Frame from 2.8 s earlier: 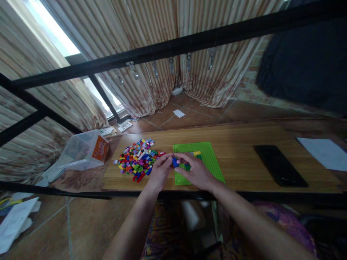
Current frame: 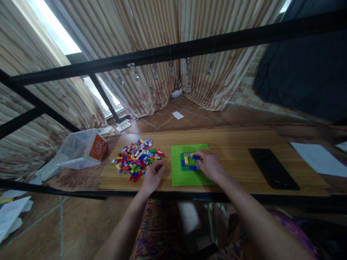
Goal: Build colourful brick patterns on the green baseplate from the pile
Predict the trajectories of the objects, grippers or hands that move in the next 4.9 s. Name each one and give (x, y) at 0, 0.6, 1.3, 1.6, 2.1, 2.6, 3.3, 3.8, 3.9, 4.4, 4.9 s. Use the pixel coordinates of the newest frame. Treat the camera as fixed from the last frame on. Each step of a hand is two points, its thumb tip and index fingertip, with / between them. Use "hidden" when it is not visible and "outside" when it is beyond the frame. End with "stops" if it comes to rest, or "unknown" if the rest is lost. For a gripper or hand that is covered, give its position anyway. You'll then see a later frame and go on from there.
left hand: (165, 168)/(165, 164) (185, 169)/(187, 159) (190, 170)/(189, 159) stops

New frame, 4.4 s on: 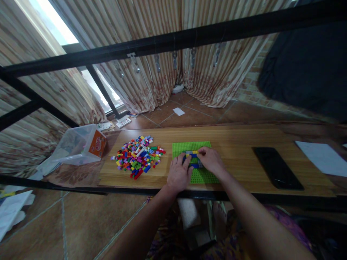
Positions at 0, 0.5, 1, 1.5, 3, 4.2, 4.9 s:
left hand: (193, 168)/(192, 157) (193, 168)/(191, 157) (193, 168)/(192, 157) (178, 179)/(179, 164) (151, 159)/(153, 157) (176, 176)/(176, 177) (171, 165)/(169, 170)
right hand: (199, 154)/(197, 153) (198, 154)/(197, 153) (197, 155)/(197, 152) (203, 151)/(202, 151) (195, 154)/(193, 157) (177, 175)/(173, 172) (194, 160)/(190, 160)

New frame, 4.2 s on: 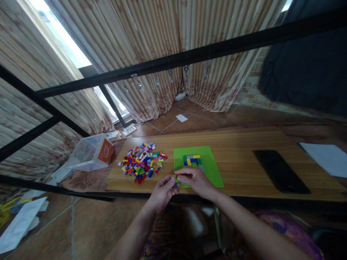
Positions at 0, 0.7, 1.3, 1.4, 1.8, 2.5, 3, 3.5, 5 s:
left hand: (176, 179)/(177, 181) (172, 170)/(170, 175) (172, 170)/(171, 174) (171, 170)/(171, 175) (171, 170)/(171, 175) (171, 169)/(171, 175) (174, 174)/(175, 178) (179, 180)/(179, 182) (151, 174)/(151, 171)
right hand: (177, 178)/(173, 176) (195, 165)/(191, 164) (194, 164)/(189, 161) (195, 161)/(192, 159) (195, 158)/(200, 151) (193, 160)/(198, 152) (193, 160)/(190, 157) (181, 180)/(176, 176) (178, 184)/(176, 182)

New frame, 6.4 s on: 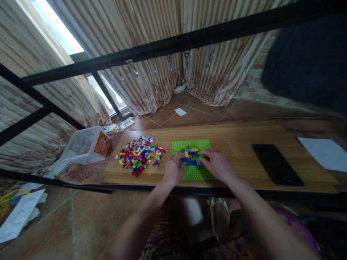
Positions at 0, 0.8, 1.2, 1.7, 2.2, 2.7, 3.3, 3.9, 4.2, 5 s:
blue brick: (181, 160) (186, 159) (186, 159) (186, 159) (186, 159) (188, 159) (190, 160) (190, 161) (190, 161) (185, 160)
left hand: (183, 163)/(187, 158) (187, 161)/(190, 157) (187, 161)/(190, 157) (186, 161)/(190, 157) (186, 161)/(188, 157) (186, 161)/(188, 158) (187, 169)/(187, 157) (186, 170)/(188, 158) (186, 171)/(188, 158) (183, 169)/(179, 155)
right hand: (201, 157)/(197, 156) (199, 158)/(197, 156) (200, 157)/(198, 155) (201, 157)/(198, 156) (199, 158)/(197, 157) (196, 162)/(193, 159) (193, 165)/(190, 161) (192, 165)/(190, 162) (192, 166)/(190, 163) (191, 160)/(189, 156)

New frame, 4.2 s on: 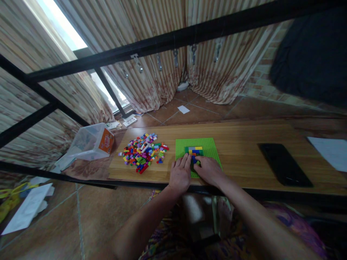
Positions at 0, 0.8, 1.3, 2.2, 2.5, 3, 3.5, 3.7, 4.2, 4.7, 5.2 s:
left hand: (189, 169)/(192, 156) (187, 167)/(183, 153) (188, 167)/(188, 156) (188, 168)/(189, 158) (189, 167)/(190, 158) (189, 167)/(190, 158) (188, 168)/(191, 158) (188, 167)/(190, 158) (189, 169)/(192, 157) (188, 167)/(190, 156) (189, 167)/(191, 162)

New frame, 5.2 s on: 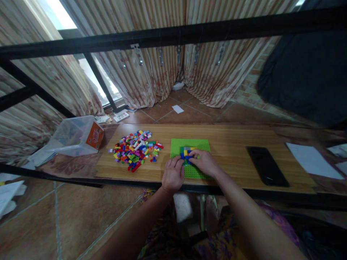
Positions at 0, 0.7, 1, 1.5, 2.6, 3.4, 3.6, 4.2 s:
blue brick: (187, 157) (187, 159) (188, 159) (189, 159) (188, 159) (190, 147) (197, 139) (195, 141)
right hand: (190, 159)/(188, 157) (189, 159)/(188, 159) (191, 157)/(190, 158) (191, 157)/(190, 158) (190, 158)/(191, 160) (194, 147)/(193, 150) (200, 140)/(200, 147) (196, 141)/(198, 147)

